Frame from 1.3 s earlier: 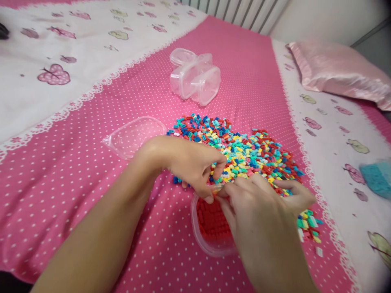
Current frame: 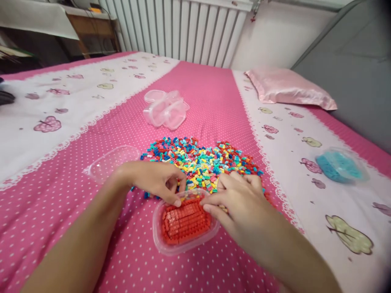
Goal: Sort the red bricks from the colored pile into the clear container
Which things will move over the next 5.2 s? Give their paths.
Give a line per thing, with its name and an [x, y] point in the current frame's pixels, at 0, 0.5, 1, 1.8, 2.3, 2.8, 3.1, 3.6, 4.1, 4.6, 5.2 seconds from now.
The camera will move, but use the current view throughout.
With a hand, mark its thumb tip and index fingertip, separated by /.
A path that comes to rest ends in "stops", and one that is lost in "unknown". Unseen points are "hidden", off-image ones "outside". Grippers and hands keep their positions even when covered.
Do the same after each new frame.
left hand: [186, 213]/[178, 200] [186, 214]/[179, 199] [186, 216]/[179, 200] [187, 217]/[178, 199] [181, 211]/[178, 195] [179, 212]/[177, 195] [178, 212]/[177, 196] [175, 213]/[176, 196] [174, 211]/[177, 197] [174, 215]/[176, 197] [169, 212]/[176, 198]
right hand: [209, 202]/[208, 214] [198, 200]/[198, 205] [200, 204]/[193, 208] [202, 209]/[198, 215] [200, 201]/[197, 208] [201, 198]/[197, 204] [198, 197]/[194, 204] [199, 198]/[192, 204] [198, 196]/[193, 204] stops

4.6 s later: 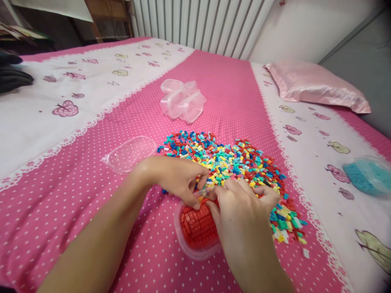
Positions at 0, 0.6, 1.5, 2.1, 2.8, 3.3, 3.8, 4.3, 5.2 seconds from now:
small red brick: hidden hidden hidden hidden hidden [249, 169] [255, 173] [215, 195] [194, 216]
left hand: [195, 212]/[198, 194] [190, 208]/[198, 194] [200, 215]/[199, 192] [199, 210]/[198, 191] [195, 202]/[204, 192] [215, 202]/[201, 190] [219, 193]/[202, 196] [217, 193]/[200, 198] [203, 193]/[199, 199]
right hand: [225, 195]/[215, 202] [223, 193]/[213, 201] [206, 200]/[211, 206] [220, 193]/[218, 199] [277, 165]/[271, 169] [254, 172]/[248, 169] [259, 173]/[252, 173] [224, 194]/[217, 198] [202, 213]/[196, 216]

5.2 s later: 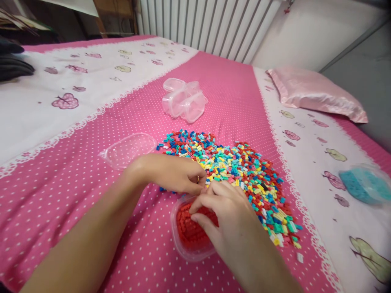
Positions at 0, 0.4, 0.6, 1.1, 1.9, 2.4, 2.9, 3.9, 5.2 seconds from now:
left hand: [201, 192]/[196, 198] [194, 198]/[194, 202] [193, 198]/[195, 200] [193, 197]/[195, 201] [197, 200]/[195, 202] [197, 199]/[195, 201] [193, 197]/[193, 201] stops
right hand: [199, 212]/[193, 216] [194, 220]/[187, 229] [193, 217]/[184, 221] [192, 217]/[182, 233] [195, 221]/[181, 230] [195, 220]/[183, 231] [202, 216]/[189, 228] [196, 222]/[188, 243] [197, 228]/[188, 250]

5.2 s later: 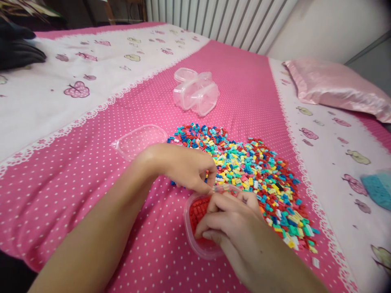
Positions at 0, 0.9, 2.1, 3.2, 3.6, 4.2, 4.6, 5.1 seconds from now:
small red brick: hidden hidden hidden [237, 170] [224, 185] [196, 211] [192, 212] hidden
left hand: [207, 192]/[206, 195] [204, 163]/[197, 170] [219, 167]/[220, 167] [233, 174]/[234, 168] [227, 184]/[225, 167] [212, 179]/[217, 165] stops
right hand: [210, 223]/[201, 245] [272, 166]/[261, 166] [281, 175]/[268, 173] [241, 170]/[243, 170] [233, 181]/[226, 187] [211, 208]/[205, 218] [206, 211]/[200, 220] [203, 210]/[197, 219]

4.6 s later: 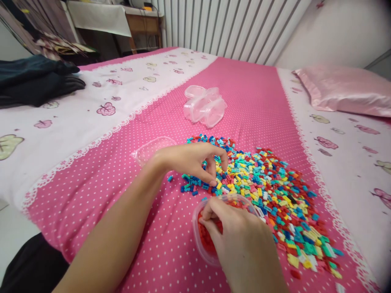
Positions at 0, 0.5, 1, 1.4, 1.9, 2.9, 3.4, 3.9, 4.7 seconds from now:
small red brick: hidden hidden hidden hidden hidden hidden hidden [270, 182] [262, 183]
left hand: [218, 187]/[225, 174] [217, 187]/[225, 175] [217, 186]/[224, 175] [219, 165]/[217, 165] [216, 164]/[218, 158] [219, 160]/[217, 164] [220, 161]/[216, 164] [220, 163]/[217, 164] [248, 177]/[244, 176]
right hand: [214, 217]/[208, 225] [211, 217]/[206, 224] [218, 219]/[209, 229] [276, 182]/[280, 187] [278, 177]/[272, 176] [282, 183]/[273, 179] [287, 186]/[271, 178] [275, 189]/[272, 177] [267, 181]/[259, 181]

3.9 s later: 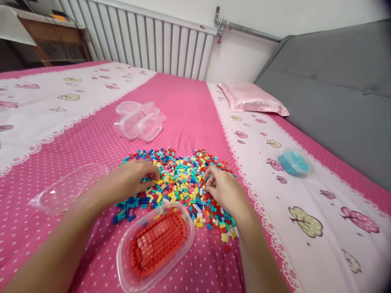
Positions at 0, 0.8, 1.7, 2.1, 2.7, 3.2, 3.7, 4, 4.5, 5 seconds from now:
small red brick: [205, 184] [188, 191] [144, 245] [144, 248] [145, 246] [143, 247] hidden hidden hidden hidden
left hand: [157, 182]/[157, 183] [172, 191]/[172, 190] [155, 196]/[155, 198] [157, 197]/[155, 199] [158, 198]/[155, 200] [157, 197]/[156, 199] [153, 189]/[157, 189] [157, 189]/[159, 190] [159, 190]/[161, 189] [160, 193]/[161, 193]
right hand: [210, 188]/[205, 180] [192, 187]/[186, 190] [153, 241]/[146, 254] [156, 242]/[147, 254] [157, 241]/[147, 250] [155, 241]/[146, 251] [201, 185]/[201, 185] [216, 188]/[207, 183] [210, 195]/[204, 194] [212, 208]/[204, 205]

